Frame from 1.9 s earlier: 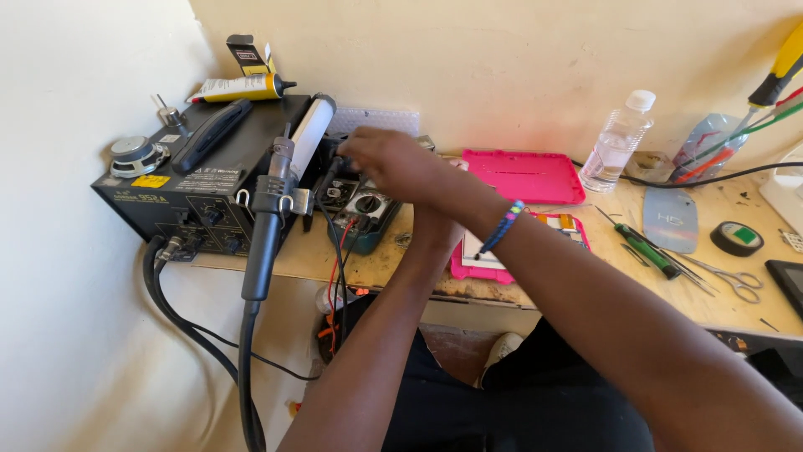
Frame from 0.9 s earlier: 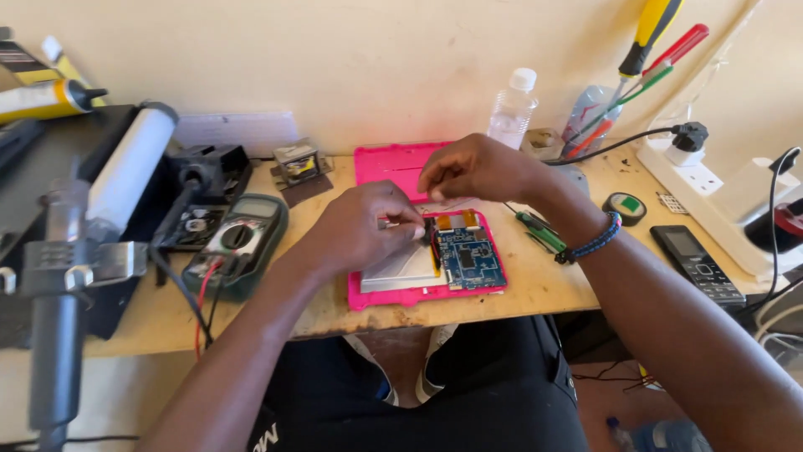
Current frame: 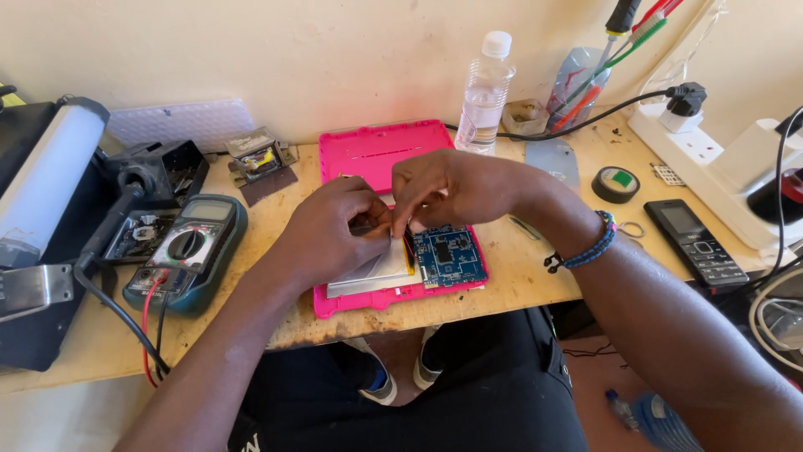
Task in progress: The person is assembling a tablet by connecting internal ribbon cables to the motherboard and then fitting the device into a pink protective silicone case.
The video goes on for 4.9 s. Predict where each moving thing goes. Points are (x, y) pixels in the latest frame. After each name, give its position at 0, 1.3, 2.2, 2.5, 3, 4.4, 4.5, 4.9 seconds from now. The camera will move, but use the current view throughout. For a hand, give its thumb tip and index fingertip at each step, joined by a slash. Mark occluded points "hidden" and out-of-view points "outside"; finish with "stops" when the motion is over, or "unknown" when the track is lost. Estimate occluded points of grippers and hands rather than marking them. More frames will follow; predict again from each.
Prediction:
left hand: (396, 231)/(383, 229) (390, 224)/(379, 221) (388, 223)/(379, 219) (387, 223)/(380, 219) (389, 225)/(380, 218) (350, 204)/(364, 200) (353, 208)/(365, 203) (366, 219)/(360, 215)
right hand: (410, 221)/(395, 227) (411, 205)/(389, 207) (405, 207)/(396, 211) (408, 209)/(398, 211) (403, 215)/(389, 215) (409, 202)/(393, 206) (408, 205)/(392, 210) (402, 211)/(392, 214)

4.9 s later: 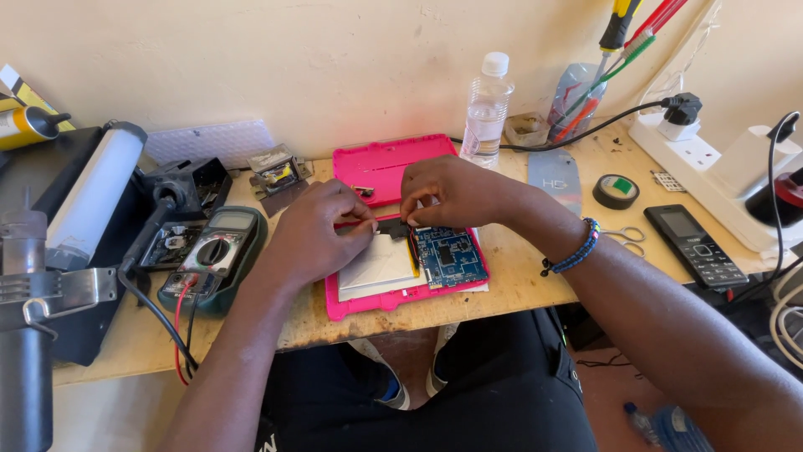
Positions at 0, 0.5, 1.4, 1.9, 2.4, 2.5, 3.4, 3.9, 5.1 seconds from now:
left hand: (375, 227)/(369, 223) (406, 235)/(399, 225) (399, 227)/(394, 228) (395, 224)/(394, 226) stops

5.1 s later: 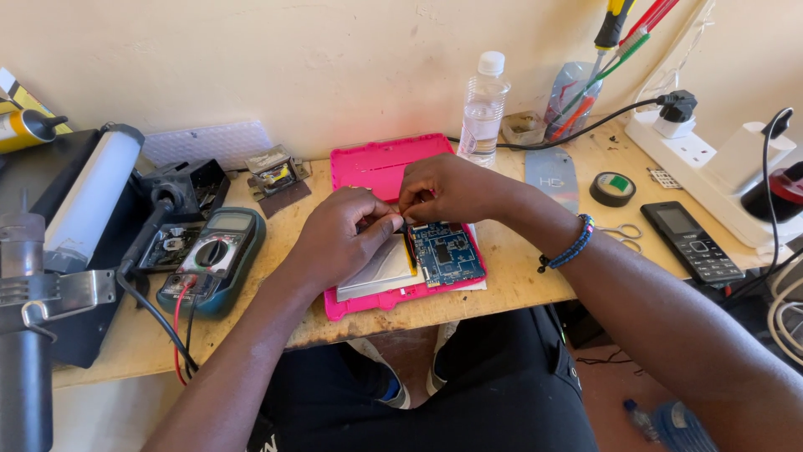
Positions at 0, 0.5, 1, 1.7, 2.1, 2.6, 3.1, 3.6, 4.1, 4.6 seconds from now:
left hand: (394, 219)/(396, 220) (398, 222)/(400, 222) (397, 233)/(413, 228) (391, 234)/(416, 209) (398, 243)/(412, 223) (416, 263)/(420, 244) (405, 232)/(417, 213) (410, 258)/(420, 245) (410, 253)/(416, 247) (416, 260)/(421, 237)
right hand: (405, 214)/(402, 215) (410, 209)/(401, 217) (416, 208)/(402, 220) (419, 205)/(403, 214) (429, 205)/(427, 211) (431, 221)/(436, 217) (432, 220)/(438, 216) (434, 222)/(437, 213) (425, 221)/(425, 210) (431, 227)/(432, 219)

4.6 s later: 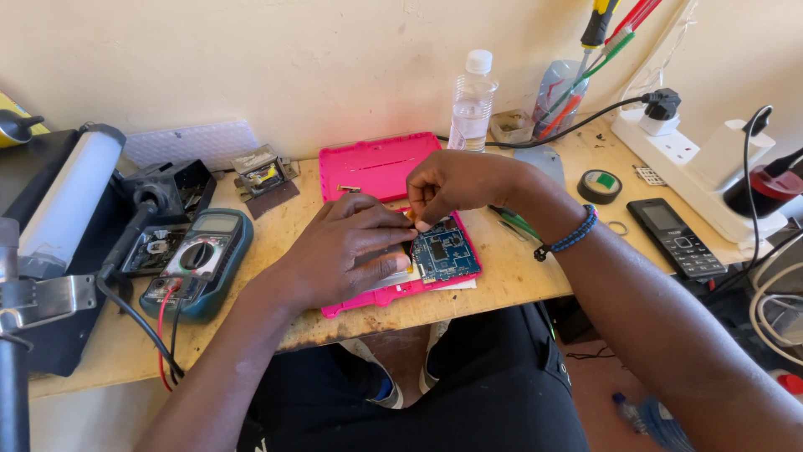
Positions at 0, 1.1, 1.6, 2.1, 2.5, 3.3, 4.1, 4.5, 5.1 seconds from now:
opened pink tablet with exposed battery and blue motherboard: (400, 256) (400, 256) (400, 256) (400, 256) (400, 256) (400, 256) (393, 255) (380, 253) (408, 251)
small camera module with ribbon cable: (350, 190) hidden hidden (372, 177) (379, 184) (379, 186) (347, 159) (345, 157) (360, 178)
left hand: (404, 260)/(409, 237) (344, 184)/(352, 180) (357, 167)/(360, 163) (359, 167)/(365, 155) (367, 185)/(374, 162) (377, 201)/(378, 169) (347, 162)/(342, 147) (346, 159)/(341, 145) (357, 177)/(355, 160)
right hand: (419, 227)/(420, 219) (406, 122)/(401, 118) (398, 139)/(395, 134) (377, 180)/(373, 163) (385, 179)/(379, 166) (386, 181)/(385, 167) (378, 320)/(336, 226) (352, 315)/(334, 221) (420, 317)/(375, 224)

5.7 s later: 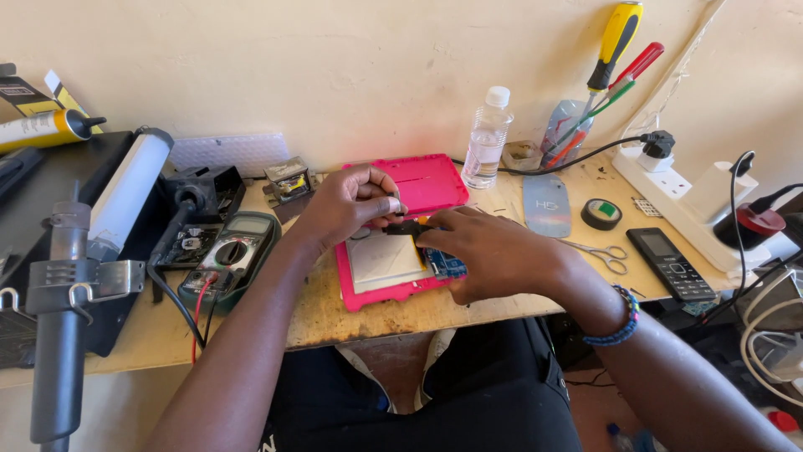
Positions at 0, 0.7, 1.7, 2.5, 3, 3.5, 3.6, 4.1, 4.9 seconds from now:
small camera module with ribbon cable: (400, 208) (408, 224) (422, 272) stops
left hand: (397, 206)/(396, 190) (405, 230)/(405, 203) (415, 287)/(411, 265) (415, 288)/(411, 271) (419, 285)/(416, 269) (426, 286)/(420, 276) stops
right hand: (455, 289)/(421, 244) (418, 191)/(412, 188) (431, 260)/(424, 255) (431, 267)/(427, 270) (429, 244)/(423, 243) (426, 237)/(418, 234) stops

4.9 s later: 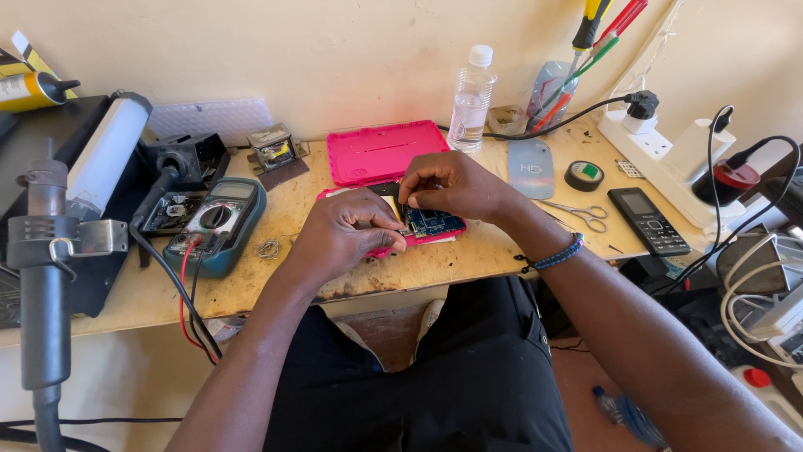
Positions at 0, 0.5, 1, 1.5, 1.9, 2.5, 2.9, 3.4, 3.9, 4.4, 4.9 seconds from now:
left hand: (405, 242)/(399, 236) (405, 242)/(400, 234) (406, 241)/(400, 234) (405, 239)/(400, 233) (406, 243)/(402, 237) (407, 244)/(404, 232) (408, 242)/(404, 228) (407, 244)/(406, 229) (408, 245)/(407, 229) (406, 251)/(403, 230) (387, 235)/(391, 225)
right hand: (409, 201)/(398, 199) (410, 201)/(398, 200) (410, 202)/(397, 200) (411, 203)/(399, 201) (411, 205)/(401, 202) (414, 224)/(406, 214) (414, 224)/(406, 215) (410, 229)/(407, 220) (409, 229)/(403, 220) stops

